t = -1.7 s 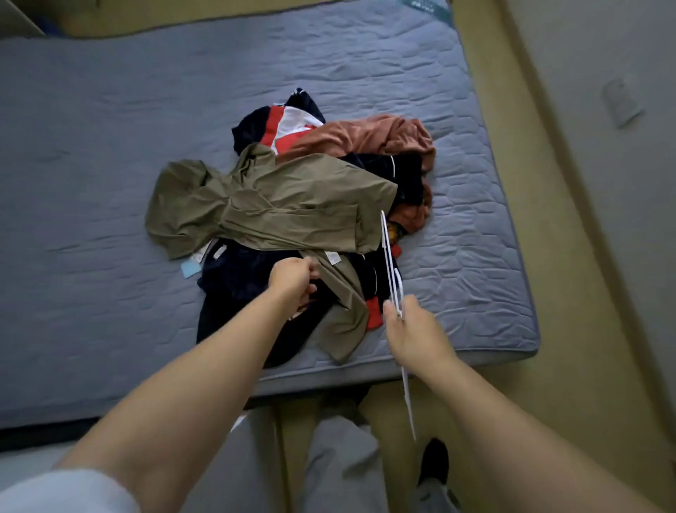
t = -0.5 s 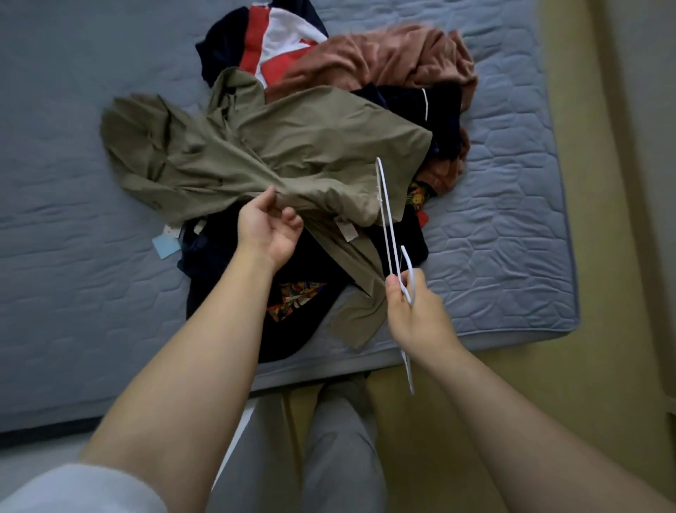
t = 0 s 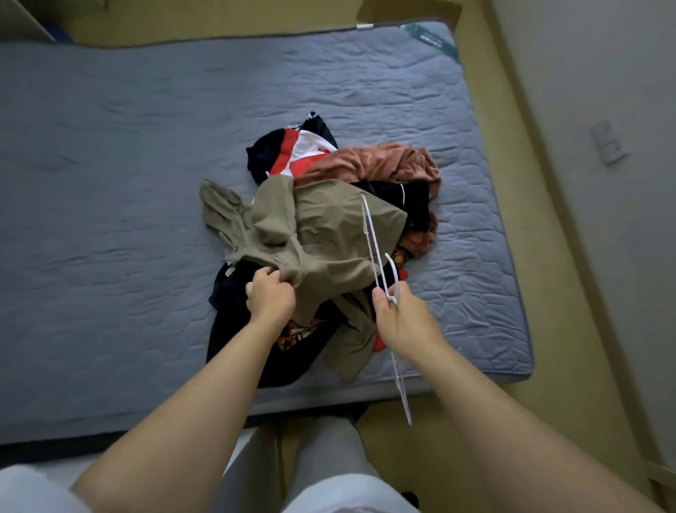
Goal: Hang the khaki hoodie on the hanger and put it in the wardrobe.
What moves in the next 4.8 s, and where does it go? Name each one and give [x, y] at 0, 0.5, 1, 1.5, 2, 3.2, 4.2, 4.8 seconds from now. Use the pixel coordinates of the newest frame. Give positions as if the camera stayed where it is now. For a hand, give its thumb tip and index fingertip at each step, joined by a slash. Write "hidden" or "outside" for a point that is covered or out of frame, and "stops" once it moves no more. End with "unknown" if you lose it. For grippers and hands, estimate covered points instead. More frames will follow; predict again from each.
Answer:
white wire hanger: [386, 294] [381, 333] [417, 440] [455, 441] [540, 453] outside outside outside
khaki hoodie: [312, 243] [305, 292] [349, 388] [363, 404] [400, 396] [428, 450] [485, 389] [578, 487]
left hand: [279, 285]/[278, 274] [270, 352]/[271, 309] outside [332, 440]/[396, 474] [357, 408]/[370, 406] unknown
right hand: [376, 287]/[385, 307] [369, 315]/[378, 330] [385, 392]/[381, 408] [418, 457]/[438, 447] [516, 510]/[515, 483] outside outside outside

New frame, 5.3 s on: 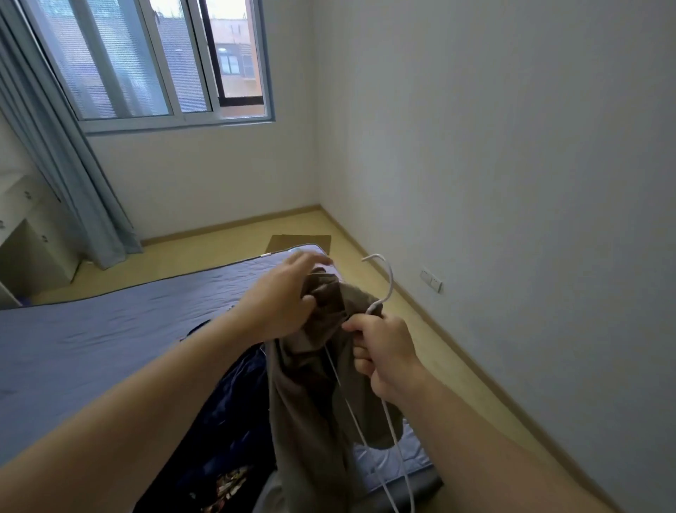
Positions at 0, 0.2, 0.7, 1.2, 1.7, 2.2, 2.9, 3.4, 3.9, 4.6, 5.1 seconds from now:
white wire hanger: [359, 354] [364, 352] [405, 354] [420, 337] [359, 327] [314, 352] [268, 303] [237, 305] [274, 319] [305, 267] [335, 244]
khaki hoodie: [322, 381] [337, 372] [369, 379] [399, 373] [360, 398] [324, 375] [294, 372] [283, 367] [311, 351] [339, 333] [366, 321]
left hand: [308, 296]/[328, 263] [363, 300]/[372, 295] [421, 321]/[386, 315] [433, 289]/[403, 303] [365, 281]/[378, 271] [328, 318]/[334, 313] [262, 270]/[271, 270] [242, 274]/[245, 271] [300, 283]/[297, 278] [319, 231]/[305, 244] [346, 211]/[337, 225]
right hand: [347, 328]/[354, 325] [363, 323]/[379, 319] [414, 338]/[399, 334] [422, 349]/[475, 302] [419, 367]/[401, 380] [336, 231]/[322, 228] unknown

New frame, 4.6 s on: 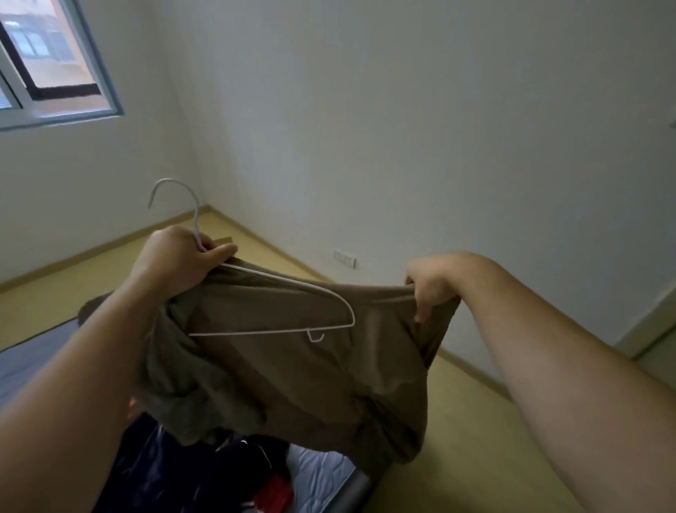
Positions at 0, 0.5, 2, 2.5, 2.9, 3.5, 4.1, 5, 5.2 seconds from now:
white wire hanger: [227, 291] [256, 255] [510, 261] outside outside outside outside outside outside
khaki hoodie: [290, 354] [314, 331] [519, 348] outside outside outside outside outside outside
left hand: [234, 246]/[220, 264] [259, 215]/[252, 232] [557, 238]/[522, 263] outside outside outside outside outside outside
right hand: [414, 323]/[416, 303] [435, 239]/[433, 252] [616, 244]/[603, 240] outside outside outside unknown

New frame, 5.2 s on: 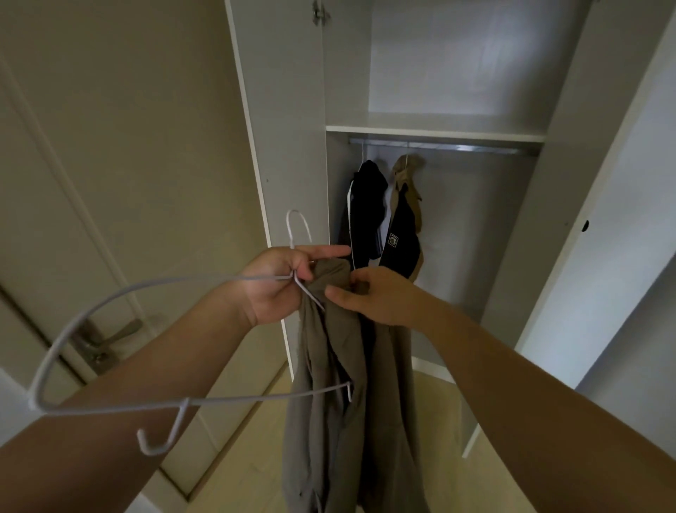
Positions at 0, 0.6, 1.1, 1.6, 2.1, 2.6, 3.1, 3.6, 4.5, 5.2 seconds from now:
white wire hanger: [259, 323] [224, 324] [334, 349] [306, 297] [291, 290] [285, 291] [260, 283] [261, 277] [351, 326] [348, 313]
khaki hoodie: [349, 381] [382, 363] [386, 342] [353, 344] [335, 334] [344, 340] [343, 348] [341, 343] [348, 346] [355, 344]
left hand: [309, 280]/[348, 259] [274, 290]/[312, 286] [356, 314]/[358, 302] [293, 223]/[301, 239] [284, 214]/[292, 229] [282, 214]/[277, 241] [261, 211]/[254, 225] [254, 206]/[253, 221] [294, 283]/[311, 271] [311, 235]/[327, 217]
right hand: [323, 292]/[340, 306] [398, 268]/[388, 263] [394, 216]/[378, 223] [405, 232]/[390, 253] [368, 265]/[388, 257] [423, 260]/[419, 251] [377, 218]/[387, 246] [350, 229]/[343, 241] [362, 247]/[372, 264] [341, 258]/[338, 253]

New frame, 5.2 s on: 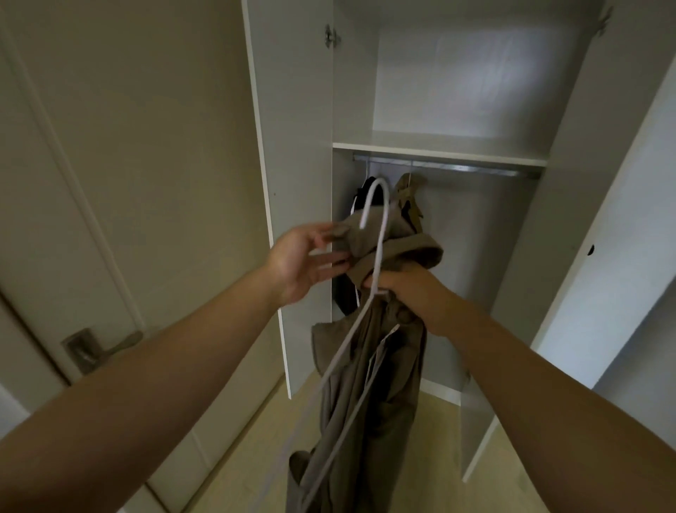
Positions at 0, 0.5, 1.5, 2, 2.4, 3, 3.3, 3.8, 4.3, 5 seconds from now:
white wire hanger: [364, 333] [374, 309] [386, 292] [387, 272] [455, 245] [491, 221] [497, 214] [498, 205] [493, 186] [483, 194]
khaki hoodie: [370, 365] [386, 373] [374, 376] [380, 353] [431, 303] [475, 257] [469, 250] [466, 245] [475, 232] [471, 242]
left hand: [327, 253]/[342, 236] [363, 342]/[365, 336] [321, 244]/[324, 264] [387, 283]/[384, 281] [452, 244]/[450, 239] [495, 214]/[494, 219] [489, 208]/[488, 211] [483, 213]/[490, 204] [482, 193]/[485, 188] [477, 215]/[477, 202]
right hand: [358, 277]/[355, 272] [379, 257]/[373, 262] [441, 241]/[445, 278] [433, 258]/[433, 292] [476, 240]/[471, 244] [500, 231]/[497, 234] [503, 222]/[503, 227] [501, 210]/[500, 214] [497, 192]/[502, 191] [488, 199]/[490, 200]

